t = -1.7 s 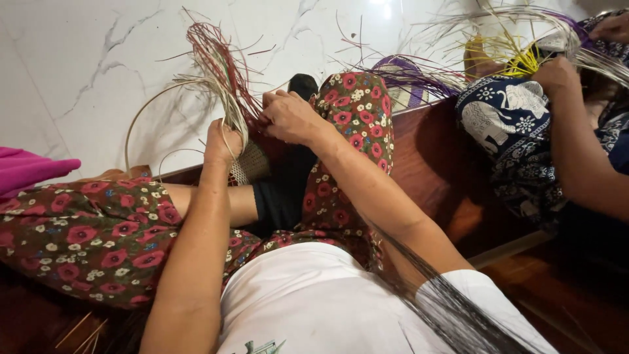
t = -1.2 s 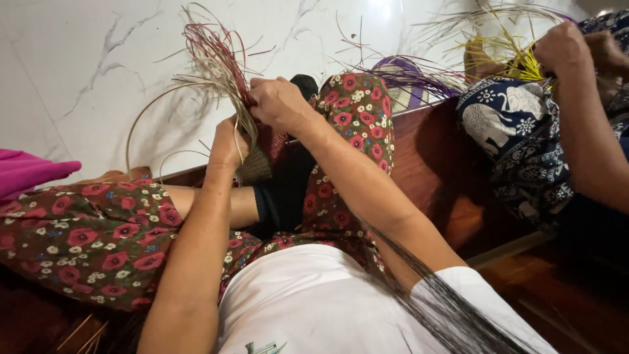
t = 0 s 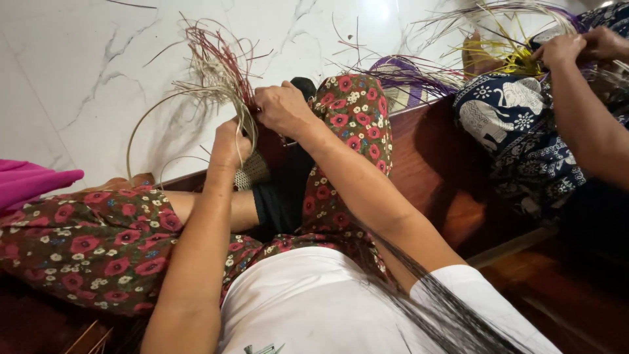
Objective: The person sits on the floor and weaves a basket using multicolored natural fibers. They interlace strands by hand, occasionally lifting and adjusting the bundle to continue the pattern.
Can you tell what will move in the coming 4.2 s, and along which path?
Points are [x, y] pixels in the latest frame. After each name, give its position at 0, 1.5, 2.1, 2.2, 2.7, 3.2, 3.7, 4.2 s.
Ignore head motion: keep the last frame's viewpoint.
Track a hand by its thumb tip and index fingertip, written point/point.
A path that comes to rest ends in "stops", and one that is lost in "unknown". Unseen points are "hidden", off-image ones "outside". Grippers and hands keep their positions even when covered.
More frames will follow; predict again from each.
left hand: [246, 137]/[250, 132] [243, 129]/[247, 125] [252, 128]/[253, 125] [250, 129]/[250, 126] [252, 123]/[252, 126] [251, 129]/[251, 129] [244, 131]/[247, 132] [248, 127]/[248, 128]
right hand: [257, 113]/[264, 109] [261, 120]/[261, 117] [256, 112]/[265, 112] [256, 112]/[265, 110] [265, 130]/[269, 125] [262, 120]/[268, 118] [262, 123]/[275, 119] [264, 118]/[271, 115]

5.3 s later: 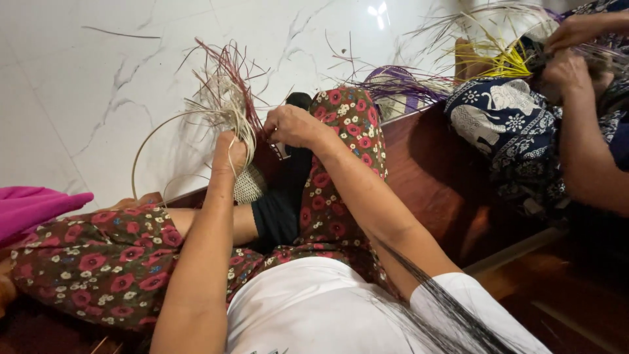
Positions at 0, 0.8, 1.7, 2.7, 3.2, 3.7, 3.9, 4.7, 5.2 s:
red and cream woven basket with loose fibers: [255, 163] [242, 178] [243, 169] [237, 180] [232, 192] [219, 193] [214, 193] [245, 175] [252, 173]
left hand: [252, 137]/[252, 140] [237, 127]/[232, 129] [240, 122]/[235, 116] [215, 107]/[203, 87] [141, 39]/[143, 24] outside/[44, 2] outside/[83, 1] [93, 66]/[87, 39] [41, 70]/[34, 54]
right hand: [267, 140]/[261, 139] [207, 168]/[238, 107] [245, 165]/[245, 157] [224, 175]/[226, 173] [217, 183]/[203, 184] [153, 134]/[122, 128] [304, 182]/[237, 182] [223, 112]/[228, 127] [249, 81]/[252, 98]

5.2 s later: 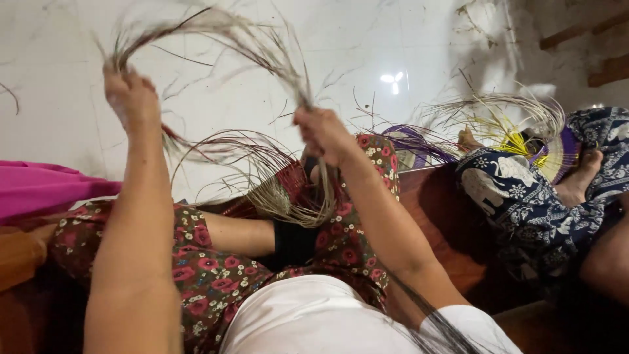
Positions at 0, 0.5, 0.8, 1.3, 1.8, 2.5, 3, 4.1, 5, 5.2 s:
red and cream woven basket with loose fibers: [277, 189] [266, 194] [263, 193] [262, 192] [269, 185] [273, 187] [272, 190] [275, 184] [271, 189] [273, 184]
left hand: [120, 67]/[118, 54] [194, 92]/[165, 79] [305, 198]/[316, 183] [305, 194]/[315, 175] [316, 194]/[317, 186] [348, 260]/[346, 224] [238, 172]/[200, 177] [89, 81]/[86, 79] [241, 189]/[237, 190] [229, 165]/[219, 158]
right hand: [299, 109]/[298, 123] [271, 152]/[273, 167] [277, 142]/[269, 136] [408, 116]/[395, 85] [412, 108]/[431, 103] [287, 165]/[291, 162] [286, 165]/[286, 163] [296, 160]/[292, 159] [288, 163]/[286, 161] [294, 157]/[291, 155]

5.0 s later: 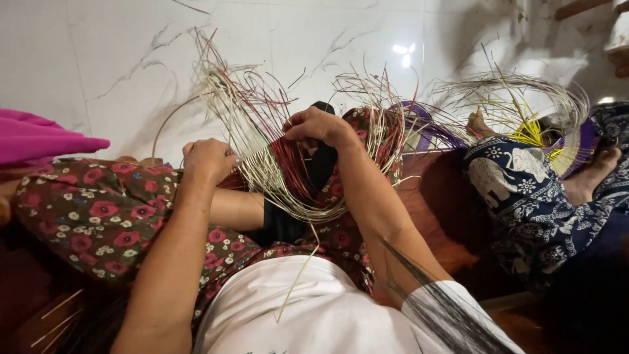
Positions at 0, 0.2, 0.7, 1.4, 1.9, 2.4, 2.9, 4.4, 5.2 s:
red and cream woven basket with loose fibers: [267, 163] [270, 158] [280, 149] [288, 155] [286, 154] [236, 96] [289, 154] stops
left hand: [235, 160]/[231, 160] [223, 133]/[212, 125] [293, 125]/[286, 121] [294, 132]/[294, 120] [289, 135]/[293, 132] [298, 130]/[287, 140] [285, 121]/[276, 123] [283, 121]/[273, 122] [285, 127]/[284, 133]
right hand: [288, 136]/[286, 134] [295, 130]/[292, 128] [293, 127]/[293, 126] [290, 115]/[287, 102] [429, 52]/[434, 49] [253, 165]/[217, 134] [288, 127]/[290, 130] [291, 123]/[292, 123] [272, 103]/[271, 117]

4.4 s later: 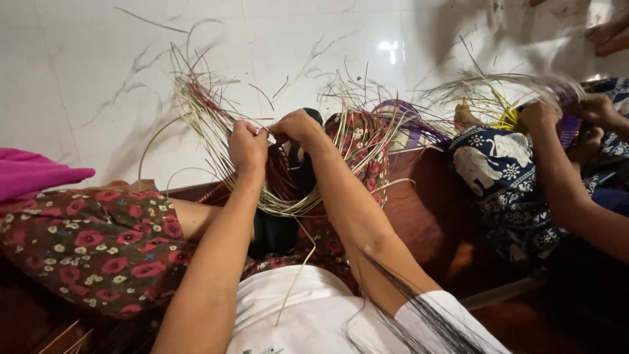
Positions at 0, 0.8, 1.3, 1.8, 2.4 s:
red and cream woven basket with loose fibers: [272, 162] [273, 165] [270, 165] [242, 189] [253, 170]
left hand: [265, 130]/[256, 133] [268, 136]/[268, 142] [258, 130]/[248, 129] [258, 141]/[255, 144] [220, 184]/[207, 181]
right hand: [272, 132]/[273, 132] [245, 116]/[246, 129] [302, 93]/[301, 95] [198, 160]/[179, 161] [274, 136]/[272, 133]

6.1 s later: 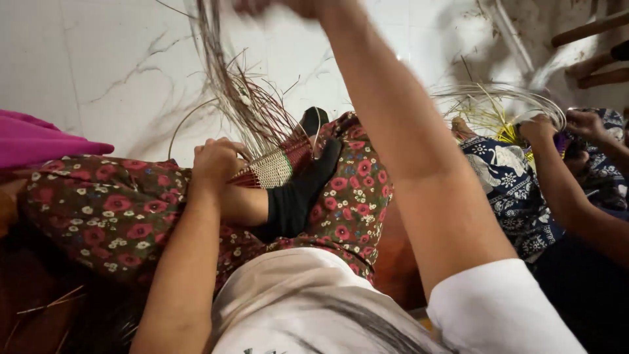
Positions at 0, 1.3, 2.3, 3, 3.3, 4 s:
red and cream woven basket with loose fibers: [272, 164] [262, 168] [261, 170] [260, 170] [268, 169] [262, 167]
left hand: [245, 164]/[245, 160] [235, 157]/[239, 154] [244, 164]/[241, 154] [245, 161]/[239, 156] [232, 162]/[233, 152] [240, 159]/[237, 157]
right hand: [260, 43]/[264, 38] [251, 161]/[262, 154] [247, 162]/[262, 156] [256, 167]/[263, 164] [242, 145]/[257, 143] [263, 158]/[267, 156]

